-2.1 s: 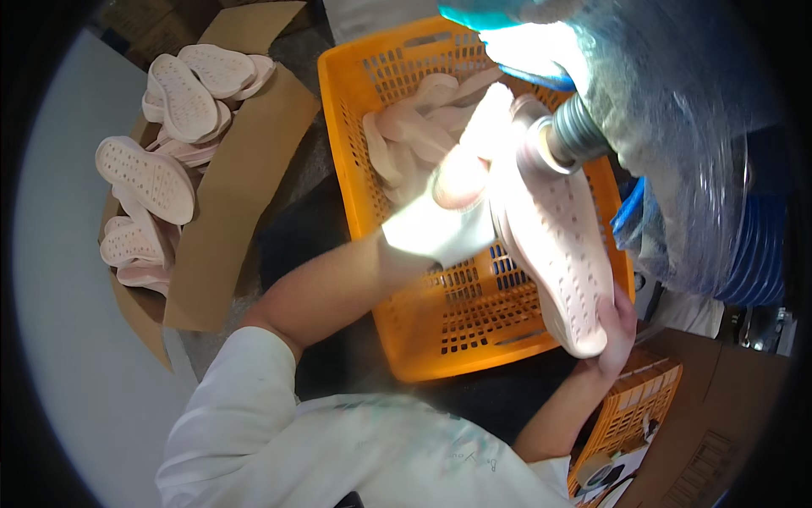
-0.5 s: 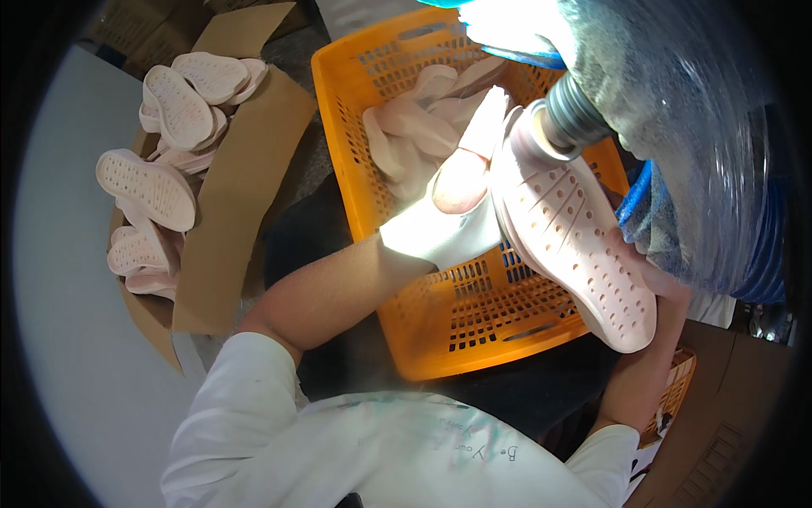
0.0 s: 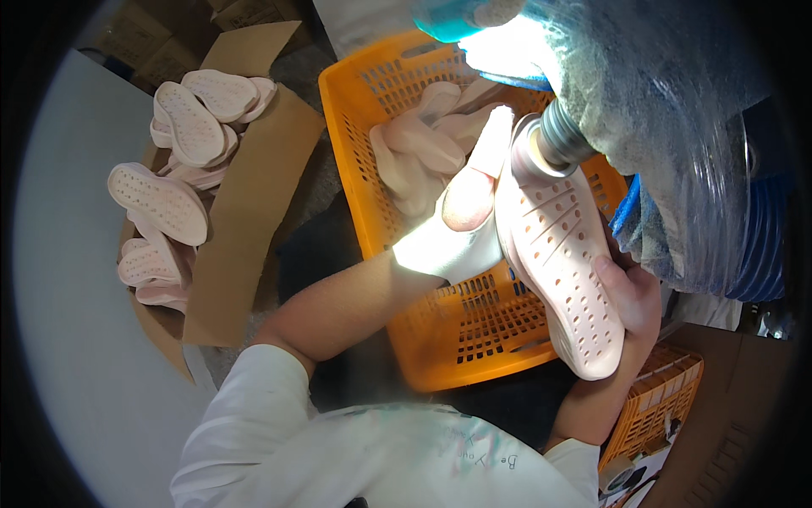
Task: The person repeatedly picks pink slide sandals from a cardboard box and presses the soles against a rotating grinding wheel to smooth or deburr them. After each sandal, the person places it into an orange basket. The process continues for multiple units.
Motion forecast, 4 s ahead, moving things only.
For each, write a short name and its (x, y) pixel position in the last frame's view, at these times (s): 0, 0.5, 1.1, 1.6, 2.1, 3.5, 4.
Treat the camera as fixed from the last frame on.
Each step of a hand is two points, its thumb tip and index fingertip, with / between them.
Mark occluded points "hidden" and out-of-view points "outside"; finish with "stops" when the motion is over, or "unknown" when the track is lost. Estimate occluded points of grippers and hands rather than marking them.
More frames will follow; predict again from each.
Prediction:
pink perforated sandal sole: (561, 251) (549, 257) (530, 175) (565, 233) (528, 213) (521, 231) (548, 222)
left hand: (501, 137)/(550, 136) (464, 138)/(480, 123) (495, 122)/(524, 87) (489, 152)/(524, 115) (472, 129)/(520, 111) (449, 120)/(472, 106) (497, 167)/(516, 135)
right hand: (596, 262)/(604, 221) (589, 191)/(599, 160) (611, 131)/(608, 109) (593, 322)/(614, 289) (549, 312)/(563, 252) (541, 355)/(566, 294) (594, 358)/(595, 292)

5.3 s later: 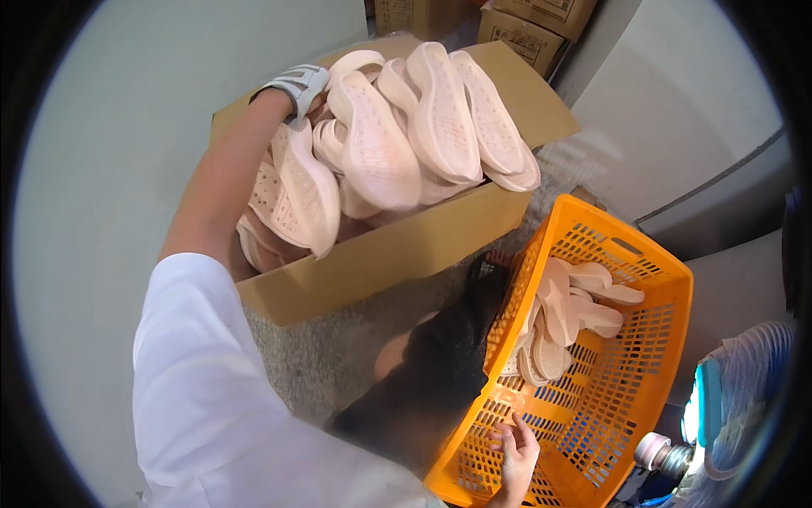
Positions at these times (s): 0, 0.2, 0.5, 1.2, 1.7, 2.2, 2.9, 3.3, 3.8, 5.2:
pink perforated sandal sole: (307, 188) (310, 188) (302, 215) (302, 215) (298, 191) (319, 245) (319, 245) (319, 245) (345, 227) hidden
pink perforated sandal sole: (377, 140) (377, 140) (377, 162) (360, 142) stops
left hand: (328, 101)/(326, 90) (319, 116)/(322, 93) (371, 143)/(359, 113) (252, 191)/(273, 162) (249, 195)/(269, 178) (260, 215)/(259, 191) (295, 224)/(303, 208) (295, 252)/(289, 232) (288, 195)/(307, 163) (488, 176)/(515, 136)
right hand: (507, 429)/(515, 416) (503, 429)/(513, 414) (507, 439)/(516, 424) (499, 441)/(511, 424) (480, 452)/(493, 432) (478, 455)/(492, 436) (472, 438)/(484, 419) (475, 438)/(488, 419) (482, 449)/(498, 429) (473, 444)/(488, 425)

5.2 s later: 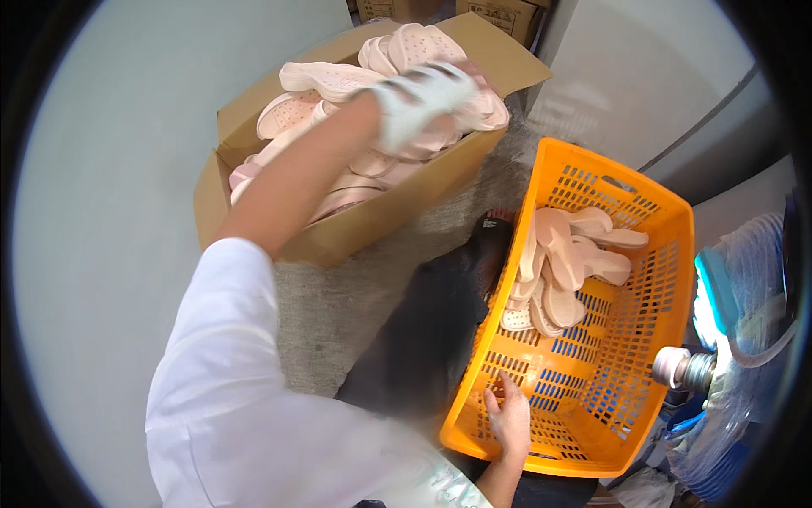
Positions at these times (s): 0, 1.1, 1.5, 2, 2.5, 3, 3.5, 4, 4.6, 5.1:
pair of pink sandal soles: (431, 51) (431, 51) (431, 51) (431, 51) (431, 51) (448, 82) (440, 25) (405, 43) stops
left hand: (462, 121)/(481, 85) (392, 123)/(408, 105) (334, 119)/(349, 101) (377, 173)/(400, 156) (416, 165)/(405, 143) (442, 88)/(435, 86) (393, 85)/(387, 66) (437, 118)/(431, 109) (421, 33)/(408, 21) (438, 87)/(457, 61)
right hand: (489, 395)/(504, 374) (489, 399)/(503, 383) (490, 399)/(504, 382) (487, 394)/(502, 374) (485, 401)/(501, 382) (482, 398)/(497, 379) (478, 398)/(494, 377) (480, 397)/(495, 377) (481, 405)/(496, 389) (480, 404)/(494, 387)

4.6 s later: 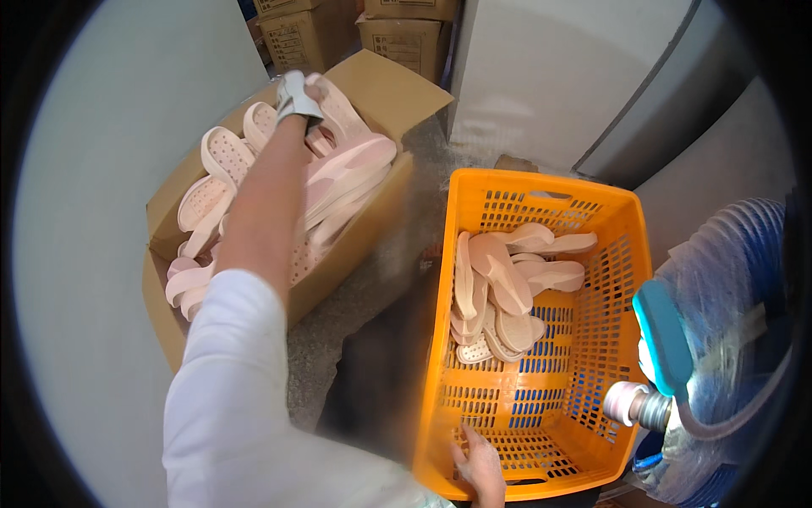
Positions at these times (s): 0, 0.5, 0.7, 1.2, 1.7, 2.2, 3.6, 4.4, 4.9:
pink perforated sandal sole: hidden hidden hidden hidden (515, 328) (515, 328) (591, 427) stops
left hand: (317, 85)/(304, 74) (339, 141)/(354, 108) (336, 99)/(341, 74) (352, 108)/(346, 98) (280, 123)/(269, 123) (359, 102)/(368, 107) (583, 334)/(609, 342) (593, 357)/(624, 355) (596, 362)/(629, 367)
right hand: (452, 446)/(465, 427) (450, 446)/(462, 426) (449, 446)/(463, 427) (449, 453)/(460, 435) (453, 446)/(465, 425) (493, 351)/(507, 344) (596, 463)/(600, 443) (603, 422)/(618, 378) (607, 420)/(621, 381)

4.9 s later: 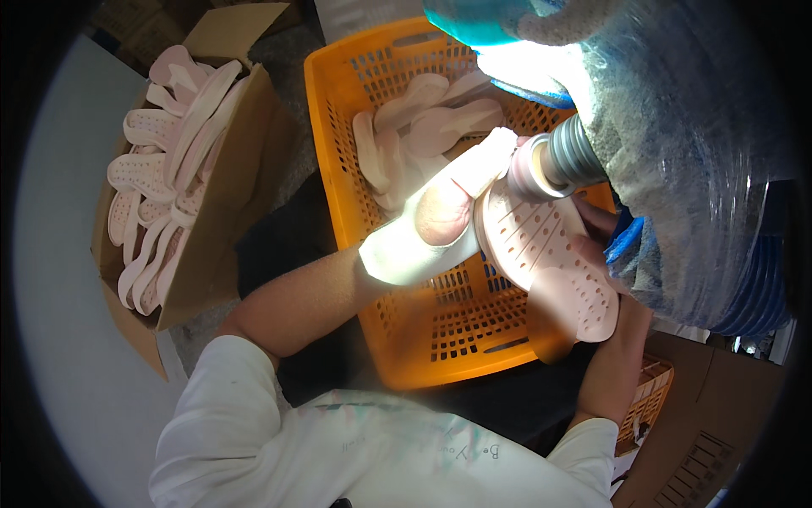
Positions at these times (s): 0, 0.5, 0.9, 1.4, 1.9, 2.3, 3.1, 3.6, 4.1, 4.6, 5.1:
pink perforated sandal sole: (548, 248) (548, 250) (546, 257) (532, 270) (509, 250) (511, 193) (519, 256) (514, 185) (478, 120) (461, 209) (527, 265)
left hand: (477, 139)/(539, 139) (469, 125)/(514, 118) (478, 140)/(518, 131) (474, 152)/(504, 140) (461, 158)/(467, 130) (473, 126)/(501, 115) (478, 136)/(508, 134) (460, 97)/(483, 95) (442, 63)/(459, 64) (443, 103)/(469, 100) (451, 124)/(475, 120)
right hand: (573, 241)/(571, 191) (577, 258)/(576, 201) (583, 265)/(586, 214) (560, 246)/(570, 219) (587, 165)/(587, 146) (590, 132)/(586, 116) (503, 386)/(543, 334) (555, 282)/(552, 222) (530, 210)/(533, 177) (460, 322)/(510, 261) (549, 397)/(564, 332)

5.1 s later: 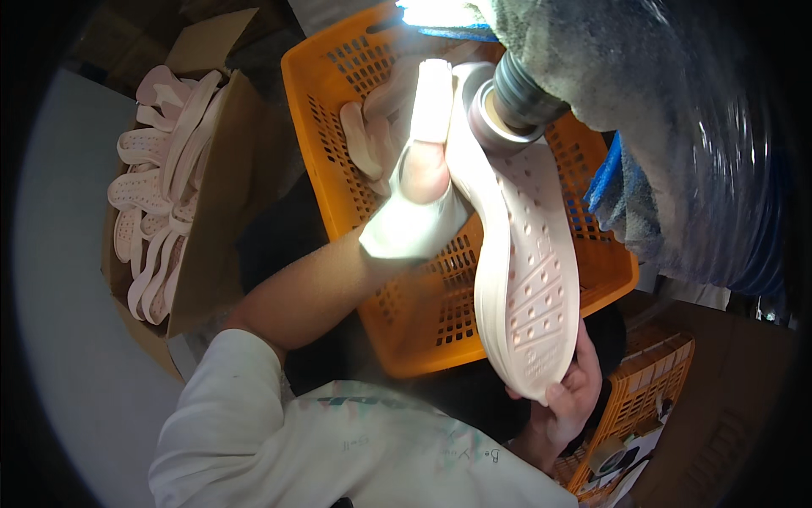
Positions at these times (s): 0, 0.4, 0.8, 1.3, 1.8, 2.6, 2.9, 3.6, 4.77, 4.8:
pink perforated sandal sole: (520, 235) (351, 101) (111, 241) (143, 241) (135, 256) stops
pink perforated sandal sole: hidden hidden (354, 146) (354, 146) (354, 146) (354, 146) (354, 146) (376, 150) (464, 169) (470, 176)
orange plastic basket: (450, 197) (450, 197) (450, 197) (432, 174) (443, 155) (455, 148) (441, 154) (449, 157) (442, 205) (442, 205)
left hand: (414, 94)/(444, 88) (334, 47)/(360, 45) (63, 235)/(70, 233) (117, 216)/(113, 222) (415, 81)/(407, 80) (471, 115)/(462, 114) (504, 190)/(498, 183) (382, 124)/(377, 131) (386, 62)/(433, 64) (406, 75)/(448, 74)
right hand: (553, 379)/(569, 306) (501, 240)/(489, 214) (459, 320)/(467, 308) (443, 351)/(467, 350) (461, 366)/(473, 362) (464, 364)/(476, 367) (458, 353)/(471, 359) (462, 353)/(469, 354) (555, 259)/(561, 226) (565, 265)/(572, 232)

